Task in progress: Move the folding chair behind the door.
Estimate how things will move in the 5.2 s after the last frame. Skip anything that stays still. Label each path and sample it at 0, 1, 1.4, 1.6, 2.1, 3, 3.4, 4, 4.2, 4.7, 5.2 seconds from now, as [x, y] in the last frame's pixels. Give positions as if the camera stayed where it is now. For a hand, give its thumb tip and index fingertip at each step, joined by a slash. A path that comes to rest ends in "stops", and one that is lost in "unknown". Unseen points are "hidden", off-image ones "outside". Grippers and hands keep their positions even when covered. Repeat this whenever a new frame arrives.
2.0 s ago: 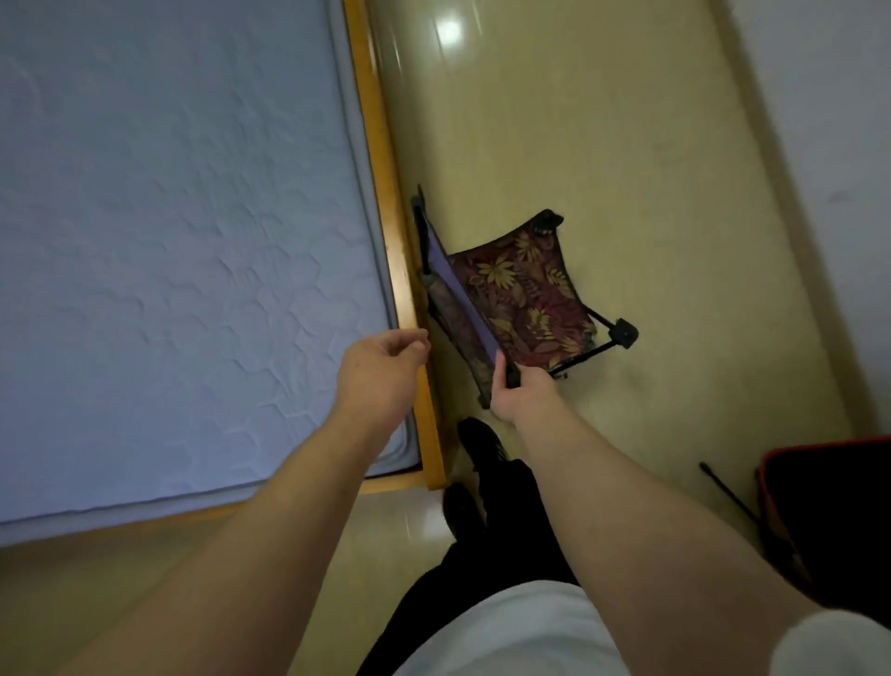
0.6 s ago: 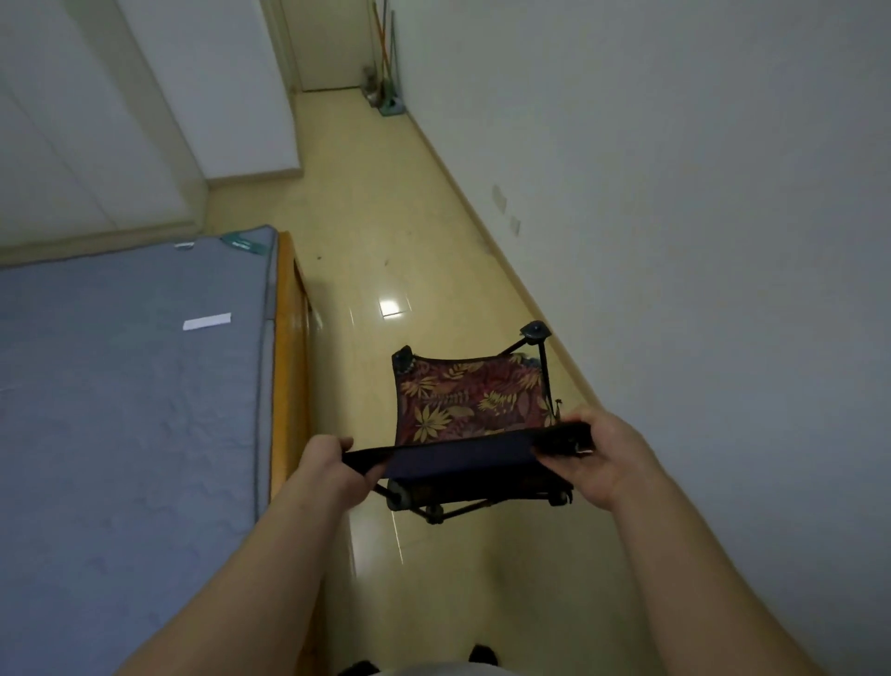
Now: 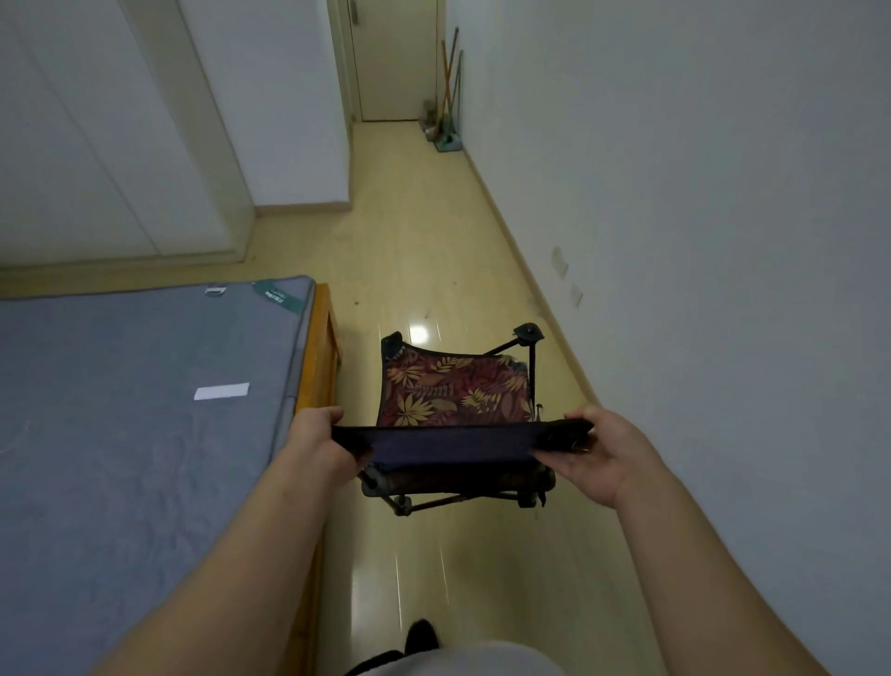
floral folding chair with blue back: [455, 418] [415, 169] [395, 128] [396, 116] [399, 84] [394, 54] [397, 44] [386, 34] [385, 30] stops
left hand: [353, 416]/[351, 422] [373, 167]/[371, 165] [361, 132]/[361, 127] [364, 117]/[364, 114] [372, 88]/[372, 84] [374, 52]/[373, 50] [380, 43]/[380, 42] [371, 33]/[370, 34] [370, 30]/[370, 27] stops
right hand: [556, 420]/[555, 422] [468, 172]/[469, 172] [440, 130]/[441, 131] [436, 117]/[438, 118] [431, 82]/[433, 84] [419, 54]/[420, 57] [420, 41]/[421, 45] [407, 31]/[408, 32] [406, 29]/[406, 30] [405, 25]/[406, 26] [399, 25]/[400, 27]

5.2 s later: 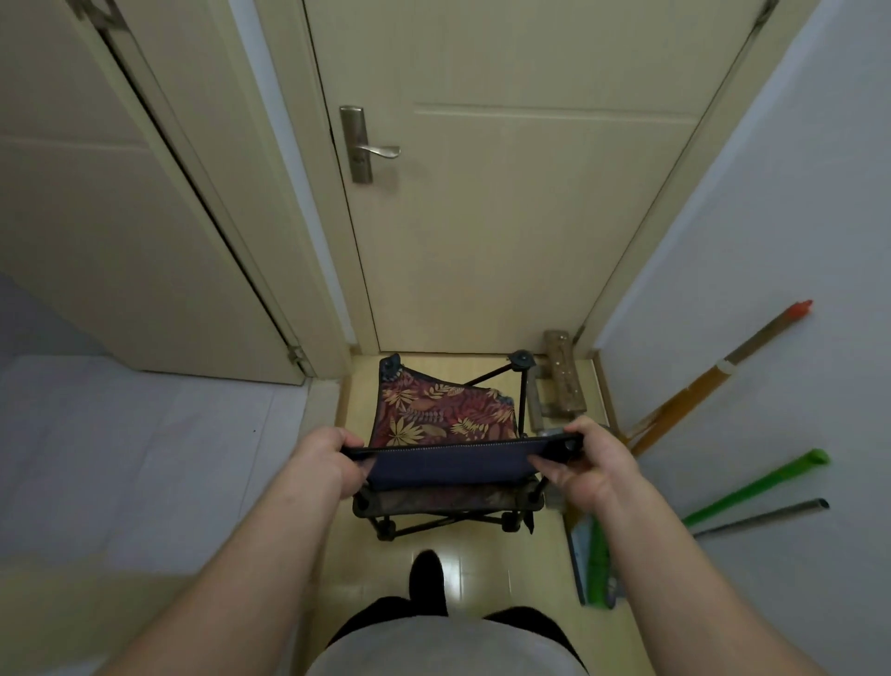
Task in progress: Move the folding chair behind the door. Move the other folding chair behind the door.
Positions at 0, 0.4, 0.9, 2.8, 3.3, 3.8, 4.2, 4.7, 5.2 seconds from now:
floral folding chair with blue back: [447, 442] [440, 342] [441, 338] hidden [457, 324] [475, 275] [485, 230] [485, 230] hidden
left hand: [366, 451]/[364, 442] [382, 359]/[381, 360] [396, 371]/[400, 363] unknown
right hand: [553, 427]/[557, 432] [529, 358]/[529, 358] [513, 370]/[512, 370] unknown

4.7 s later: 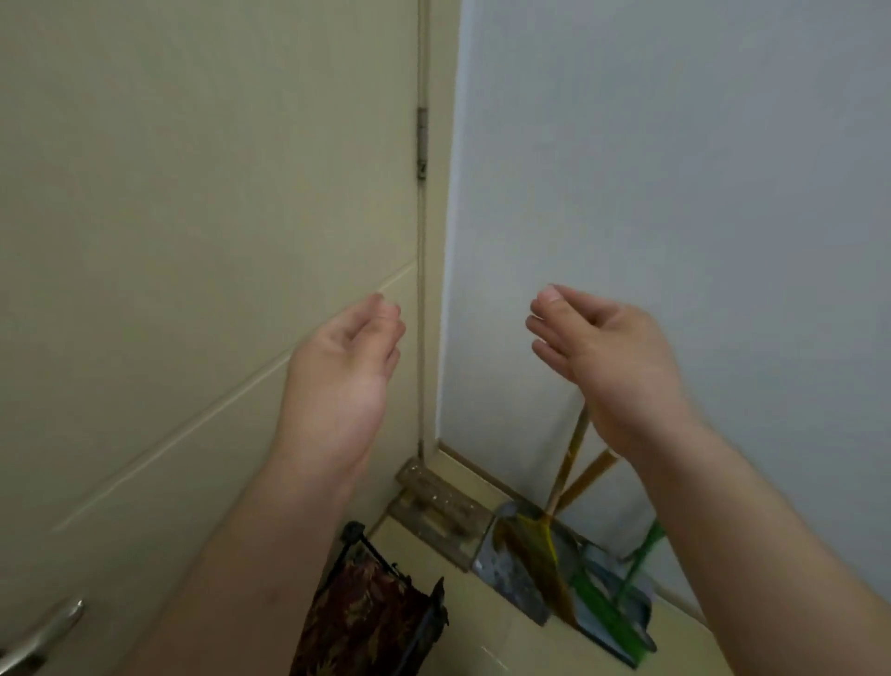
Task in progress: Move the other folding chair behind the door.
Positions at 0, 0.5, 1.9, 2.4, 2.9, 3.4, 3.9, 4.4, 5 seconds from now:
left hand: [391, 311]/[379, 299] [882, 398]/outside unknown
right hand: [545, 291]/[551, 290] outside unknown

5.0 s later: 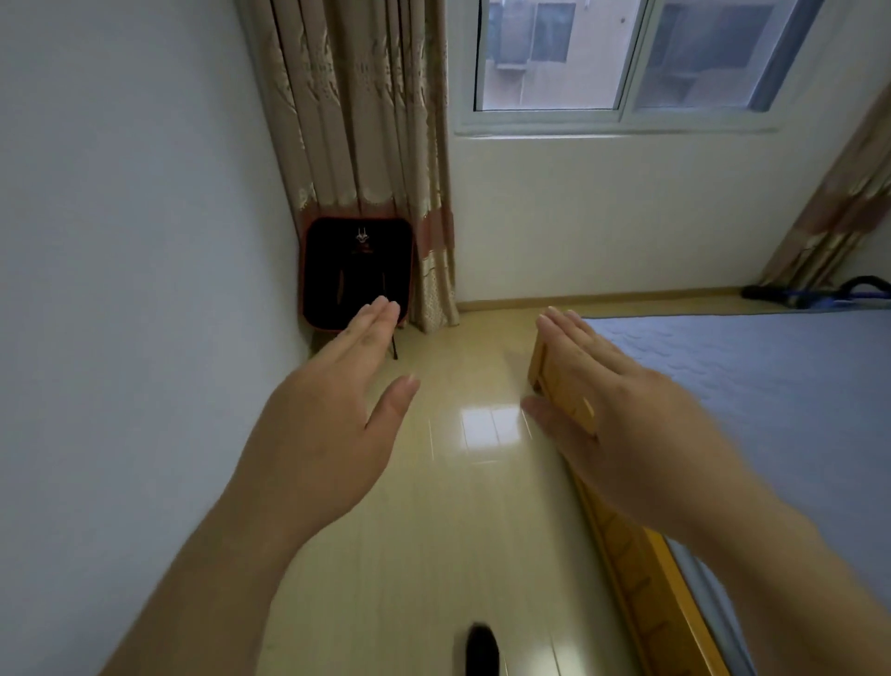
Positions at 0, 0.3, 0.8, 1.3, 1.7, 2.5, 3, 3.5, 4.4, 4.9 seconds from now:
left hand: [410, 367]/[392, 288] [426, 245]/[417, 199] [408, 158]/[401, 136] [414, 137]/[408, 127] [408, 143]/[401, 142] [372, 195]/[371, 196] [378, 210]/[379, 214] [383, 215]/[385, 216] [391, 222]/[394, 228] [386, 243]/[388, 242]
right hand: [533, 390]/[542, 293] [493, 240]/[505, 193] [451, 153]/[454, 128] [442, 134]/[442, 120] [433, 125]/[427, 129] [379, 176]/[378, 180] [389, 207]/[389, 211] [393, 217]/[393, 220] [386, 218]/[380, 225] [376, 233]/[370, 241]

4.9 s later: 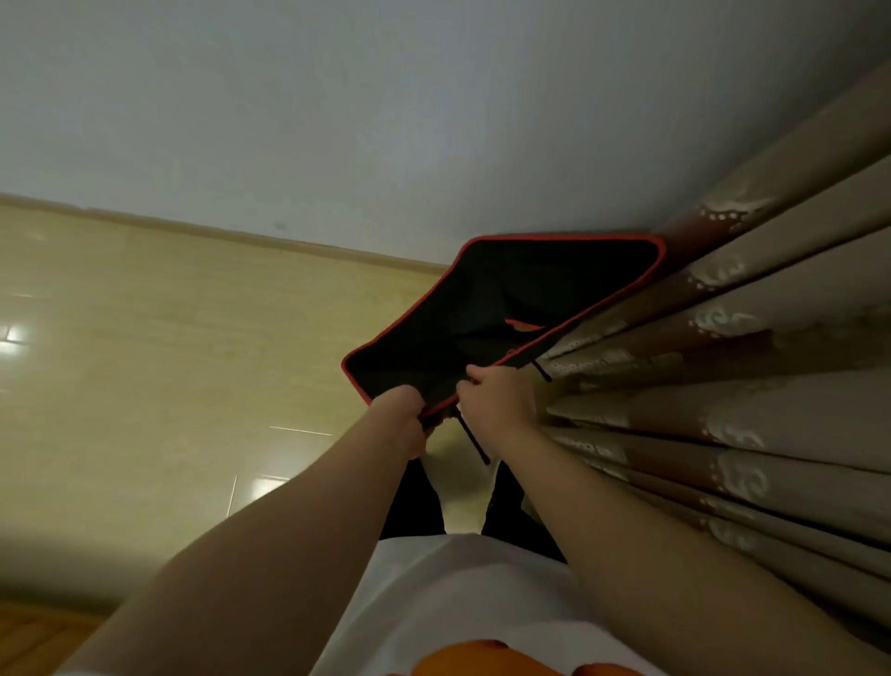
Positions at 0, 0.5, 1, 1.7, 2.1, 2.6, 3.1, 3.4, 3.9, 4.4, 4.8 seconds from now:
black folding chair with red trim: [487, 321] [475, 320] [476, 332] [379, 355] [249, 404] [66, 505] outside outside outside outside outside
left hand: [433, 401]/[434, 409] [423, 382]/[427, 377] [431, 371]/[425, 373] [339, 501]/[309, 496] outside unknown
right hand: [468, 378]/[469, 360] [507, 325]/[533, 318] [617, 255]/[614, 251] [494, 246]/[478, 220] [303, 273]/[282, 240] outside outside outside outside outside outside

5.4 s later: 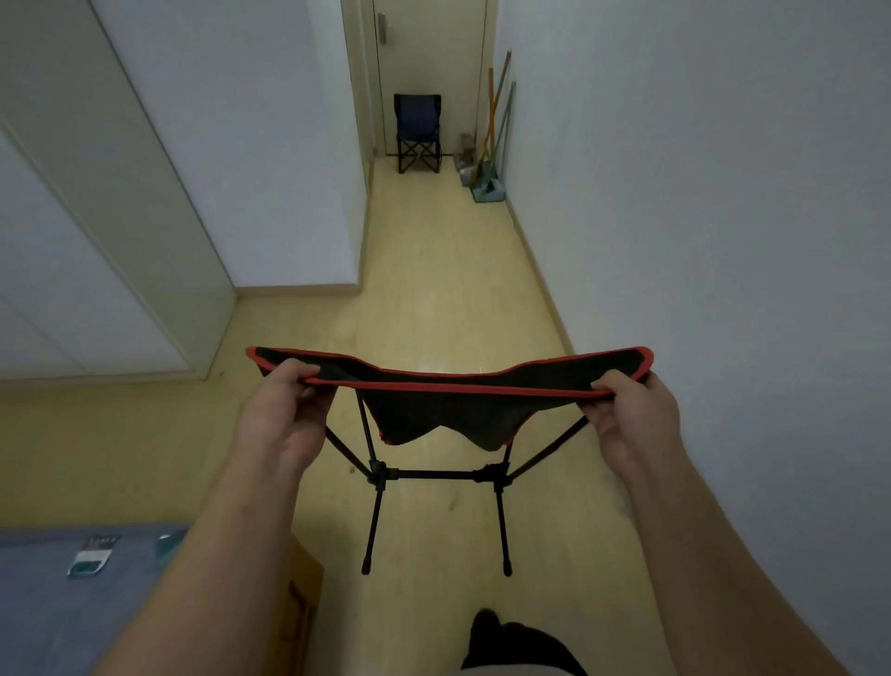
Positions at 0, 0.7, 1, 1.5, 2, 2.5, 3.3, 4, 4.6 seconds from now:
black folding chair with red trim: [445, 415] [434, 210] [427, 174] [432, 130] [438, 92] [421, 72] [425, 55] [423, 56] [426, 82]
left hand: [322, 370]/[312, 357] [361, 185]/[355, 182] [369, 152]/[364, 150] [388, 110]/[383, 110] [398, 77]/[393, 76] [388, 57]/[384, 57] [398, 44]/[392, 46] [399, 50]/[394, 54] [404, 77]/[402, 80]
right hand: [593, 381]/[605, 361] [513, 190]/[519, 183] [495, 156]/[503, 154] [489, 120]/[496, 119] [484, 84]/[489, 83] [463, 66]/[466, 64] [458, 52]/[462, 50] [452, 55]/[456, 53] [454, 86]/[457, 88]

